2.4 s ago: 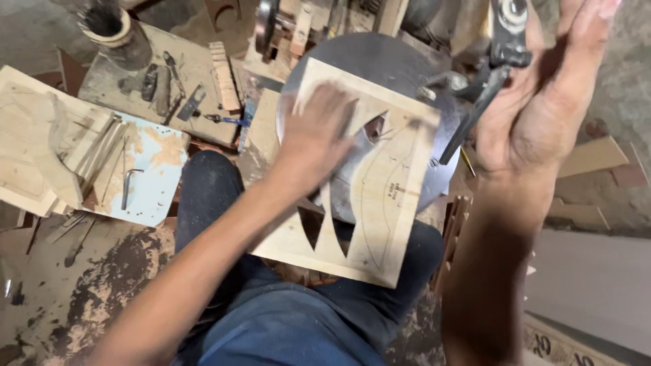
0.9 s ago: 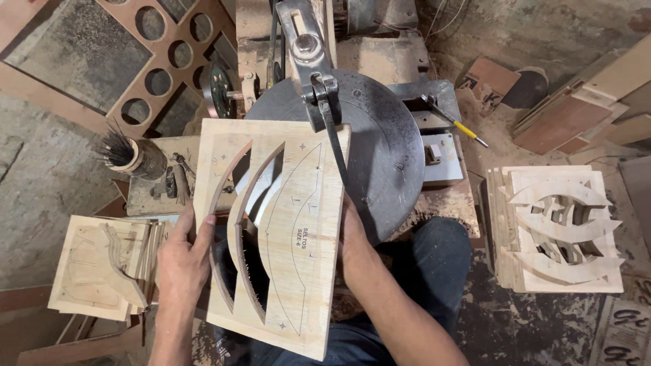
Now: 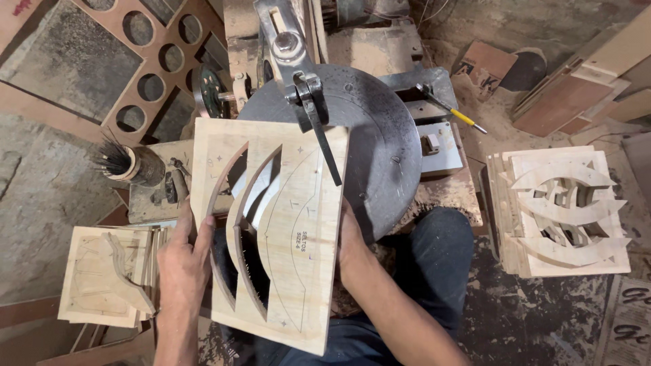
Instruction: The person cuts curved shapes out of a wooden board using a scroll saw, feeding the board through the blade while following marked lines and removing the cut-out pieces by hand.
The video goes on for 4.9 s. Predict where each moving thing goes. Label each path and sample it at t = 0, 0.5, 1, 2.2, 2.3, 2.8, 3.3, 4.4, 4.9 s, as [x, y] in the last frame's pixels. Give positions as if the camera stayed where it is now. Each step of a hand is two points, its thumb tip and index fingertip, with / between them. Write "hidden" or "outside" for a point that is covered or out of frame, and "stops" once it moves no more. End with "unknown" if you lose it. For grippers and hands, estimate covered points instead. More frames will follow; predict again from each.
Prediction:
plywood board with curved cut-outs: [273, 229] [278, 225] [293, 217] [299, 220] [302, 221] [303, 222] [304, 216] stops
scroll saw arm with metal clamp lever: [300, 76] [300, 76] [349, 131] [297, 125] stops
left hand: [209, 219]/[187, 201] [219, 228]/[196, 208] [352, 163]/[342, 116] [247, 243]/[238, 224] [253, 255]/[265, 248] [252, 261]/[267, 256] [256, 257]/[271, 250] [260, 262]/[273, 258] [256, 257]/[271, 251]
right hand: [325, 185]/[304, 186] [380, 190]/[381, 157] [282, 77]/[284, 50] unknown

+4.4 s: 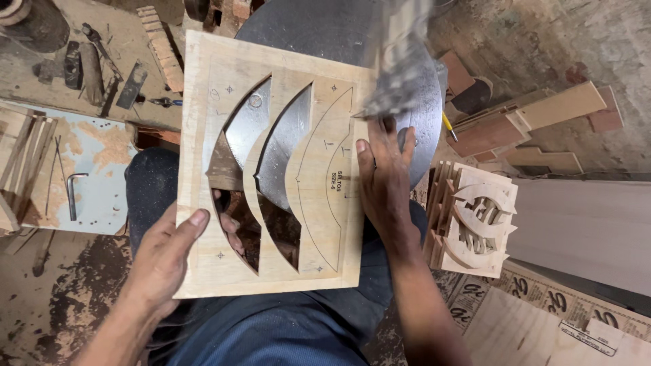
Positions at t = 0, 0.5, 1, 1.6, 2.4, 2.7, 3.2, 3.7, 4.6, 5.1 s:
plywood board with curved cut-outs: [275, 168] [273, 165] [279, 166] [278, 165] [319, 187] [321, 185] [313, 177] [309, 171] [300, 160] [299, 152]
left hand: [206, 213]/[221, 209] [205, 207]/[220, 201] [205, 205]/[222, 198] [208, 210]/[225, 202] [296, 268]/[304, 256] [295, 265]/[306, 256] [284, 258]/[296, 248] [273, 247]/[282, 235] [254, 226]/[263, 218] [247, 210]/[257, 200]
right hand: [364, 143]/[370, 115] [365, 138]/[370, 120] [366, 139]/[373, 117] [364, 132]/[365, 119] [369, 116]/[355, 93] [369, 115]/[358, 91] [375, 112]/[392, 73] [372, 109]/[372, 91] [392, 98]/[389, 82] [401, 97]/[412, 79]

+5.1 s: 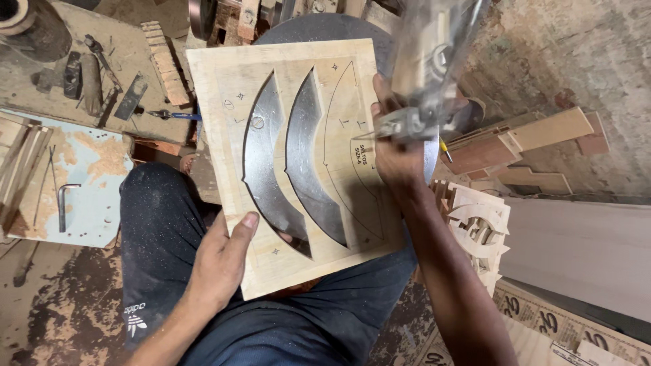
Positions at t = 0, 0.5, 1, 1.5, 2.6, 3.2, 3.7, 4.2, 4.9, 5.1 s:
plywood board with curved cut-outs: [300, 163] [301, 149] [303, 135] [304, 122] [297, 108] [307, 104] [309, 97] [309, 90] [313, 75] [317, 71]
left hand: [250, 218]/[258, 209] [243, 194]/[247, 194] [240, 175]/[242, 176] [237, 148]/[240, 149] [293, 190]/[270, 140] [321, 222]/[317, 161] [316, 218]/[315, 157] [304, 207]/[311, 146] [301, 192]/[312, 134] [301, 190]/[313, 132]
right hand: [399, 113]/[409, 96] [421, 105]/[412, 91] [402, 112]/[405, 94] [430, 109]/[411, 99] [414, 110]/[412, 88] [417, 94]/[423, 67] [362, 111]/[413, 60] stops

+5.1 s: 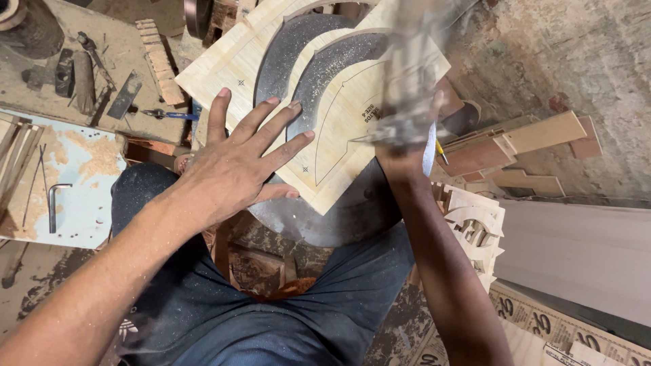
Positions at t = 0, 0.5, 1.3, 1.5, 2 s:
plywood board with curved cut-outs: [313, 74] [315, 66] [290, 82] [280, 85] [281, 80]
left hand: [295, 197]/[309, 138] [289, 189]/[310, 128] [312, 200]/[310, 136] [315, 208]/[309, 150] [311, 201]/[309, 144]
right hand: [356, 114]/[410, 63] [359, 114]/[401, 65] [357, 168]/[368, 148] [360, 168]/[365, 151] [364, 150]/[367, 127]

